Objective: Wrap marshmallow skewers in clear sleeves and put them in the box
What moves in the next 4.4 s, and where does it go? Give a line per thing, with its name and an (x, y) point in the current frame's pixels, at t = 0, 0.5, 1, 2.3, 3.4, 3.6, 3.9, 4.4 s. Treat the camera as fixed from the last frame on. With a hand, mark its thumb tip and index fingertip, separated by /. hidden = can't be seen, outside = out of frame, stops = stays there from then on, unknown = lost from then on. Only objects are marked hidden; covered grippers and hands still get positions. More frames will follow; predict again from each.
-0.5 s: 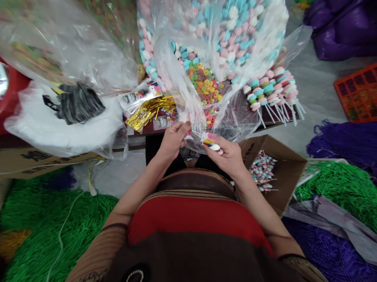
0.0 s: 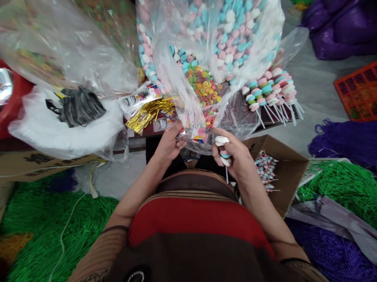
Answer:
marshmallow skewer: (224, 152) (224, 145) (219, 147) (217, 152) (209, 151) (206, 156) (208, 152) (209, 146)
clear printed plastic sleeve: (196, 136) (197, 137) (196, 138) (200, 147) (196, 125) (198, 125) (198, 125) (196, 121)
left hand: (185, 117)/(179, 130) (187, 119)/(181, 131) (188, 121)/(183, 130) (198, 142)/(193, 146) (197, 133)/(205, 120) (205, 137)/(210, 139) (207, 140)/(210, 142) (207, 139)/(211, 135)
right hand: (221, 141)/(210, 130) (216, 147)/(214, 137) (211, 149)/(209, 138) (208, 157)/(203, 141) (204, 141)/(201, 141) (210, 142)/(202, 151) (213, 151)/(201, 151) (207, 155)/(198, 146)

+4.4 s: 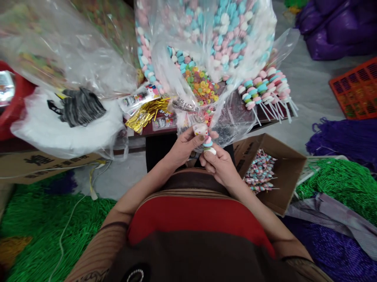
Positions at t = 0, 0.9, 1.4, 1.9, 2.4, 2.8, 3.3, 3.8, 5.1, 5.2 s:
marshmallow skewer: (207, 143) (202, 132) (203, 129) (197, 128) (194, 130) (198, 128) (224, 101) (206, 103) (216, 130) (217, 129)
clear printed plastic sleeve: (193, 118) (177, 114) (176, 114) (174, 112) (174, 113) (175, 111) (176, 112) (181, 117) (184, 114) (185, 113)
left hand: (204, 135)/(208, 132) (173, 100)/(181, 107) (174, 104)/(179, 106) (171, 105)/(176, 103) (168, 106)/(174, 104) (174, 107)/(183, 104) (172, 107)/(177, 100) (185, 110)/(182, 109) (167, 106)/(174, 101) (168, 106)/(175, 102)
right hand: (204, 151)/(197, 144) (207, 144)/(204, 133) (211, 140)/(211, 141) (210, 142)/(210, 145) (213, 141)/(210, 142) (214, 138)/(212, 149) (212, 129)/(213, 132) (202, 124)/(201, 127) (228, 147)/(225, 147) (228, 147)/(225, 146)

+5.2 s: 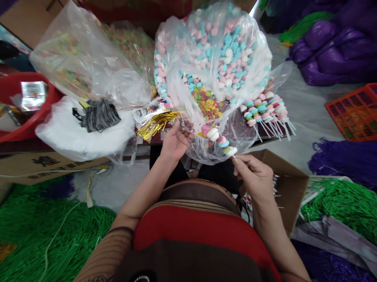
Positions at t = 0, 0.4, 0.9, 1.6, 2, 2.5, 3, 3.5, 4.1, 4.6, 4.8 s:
marshmallow skewer: (222, 142) (223, 143) (218, 145) (218, 144) (212, 148) (213, 152) (208, 142) (208, 133) (201, 139) (198, 133) (199, 131)
clear printed plastic sleeve: (193, 126) (193, 126) (192, 126) (191, 127) (189, 132) (199, 137) (196, 126) (195, 113) (183, 121) (189, 121) (191, 119)
left hand: (178, 119)/(185, 115) (180, 119)/(185, 119) (179, 117)/(184, 118) (176, 113)/(185, 116) (195, 124)/(198, 121) (230, 136)/(218, 134) (229, 134)/(212, 127) (194, 132)/(196, 101) (173, 93)/(185, 102) (204, 105)/(200, 117) (218, 139)/(212, 124)
right hand: (232, 159)/(229, 159) (236, 158)/(233, 155) (231, 160)/(227, 160) (228, 159)/(227, 158) (226, 161)/(222, 160) (230, 165)/(221, 167) (220, 165)/(216, 158) (223, 159)/(215, 159) (223, 162)/(215, 167) (214, 161)/(212, 161) (220, 157)/(211, 161)

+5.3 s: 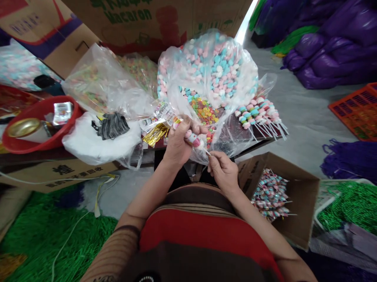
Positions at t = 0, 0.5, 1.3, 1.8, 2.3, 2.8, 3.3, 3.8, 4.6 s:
marshmallow skewer: (189, 135) (191, 132) (190, 139) (192, 139) (196, 139) (191, 134) (190, 132) (197, 128) (194, 129)
clear printed plastic sleeve: (181, 128) (184, 126) (183, 133) (184, 132) (192, 132) (185, 129) (187, 129) (195, 123) (192, 126)
left hand: (189, 109)/(189, 125) (207, 135)/(208, 130) (176, 110)/(188, 110) (184, 111)/(186, 110) (199, 120)/(198, 114) (192, 113)/(188, 106) (184, 114)/(190, 110) (208, 139)/(210, 140) (201, 132)/(204, 125)
right hand: (209, 156)/(206, 155) (211, 152)/(206, 158) (205, 158)/(202, 168) (207, 156)/(200, 152) (199, 151)/(196, 149) (202, 157)/(196, 154) (204, 155)/(199, 148) (208, 151)/(203, 152) (209, 152)/(204, 154)

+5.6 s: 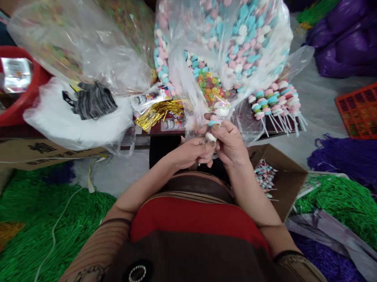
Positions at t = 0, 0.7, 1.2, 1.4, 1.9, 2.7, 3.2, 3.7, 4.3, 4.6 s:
marshmallow skewer: (214, 125) (205, 121) (163, 112) (166, 118) (167, 121) (168, 123) (173, 128) (173, 120) (160, 101) (162, 101)
clear printed plastic sleeve: (216, 121) (207, 118) (163, 109) (167, 116) (169, 120) (170, 121) (175, 128) (174, 118) (159, 99) (160, 99)
left hand: (221, 142)/(213, 151) (203, 135)/(199, 137) (159, 122)/(165, 126) (162, 128)/(169, 130) (166, 131)/(169, 134) (167, 130)/(168, 136) (171, 133)/(173, 137) (171, 129)/(173, 136) (162, 110)/(178, 112) (169, 114)/(175, 125)
right hand: (212, 122)/(200, 118) (202, 107)/(200, 101) (176, 102)/(174, 103) (182, 104)/(181, 105) (164, 98)/(164, 109) (164, 105)/(167, 110) (168, 118)/(174, 119) (177, 108)/(173, 105) (171, 130)/(170, 130) (176, 129)/(175, 133)

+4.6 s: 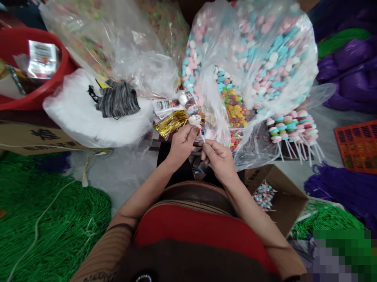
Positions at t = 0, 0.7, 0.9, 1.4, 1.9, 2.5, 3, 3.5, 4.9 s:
marshmallow skewer: (191, 112) (193, 115) (191, 114) (188, 116) (211, 131) (219, 130) (218, 129) (219, 130) (213, 126)
clear printed plastic sleeve: (190, 110) (191, 112) (190, 112) (187, 114) (212, 128) (220, 128) (220, 127) (220, 128) (214, 123)
left hand: (198, 127)/(197, 136) (191, 125)/(196, 125) (202, 120)/(208, 120) (201, 126)/(200, 138) (218, 145)/(209, 156) (214, 145)/(206, 141) (212, 145)/(206, 152) (211, 146)/(205, 149) (209, 141)/(203, 151)
right hand: (202, 142)/(196, 145) (207, 140)/(201, 132) (204, 143)/(198, 135) (208, 140)/(204, 140) (219, 125)/(208, 118) (225, 123)/(218, 117) (226, 118)/(216, 109) (224, 120)/(221, 112) (221, 117)/(218, 104)

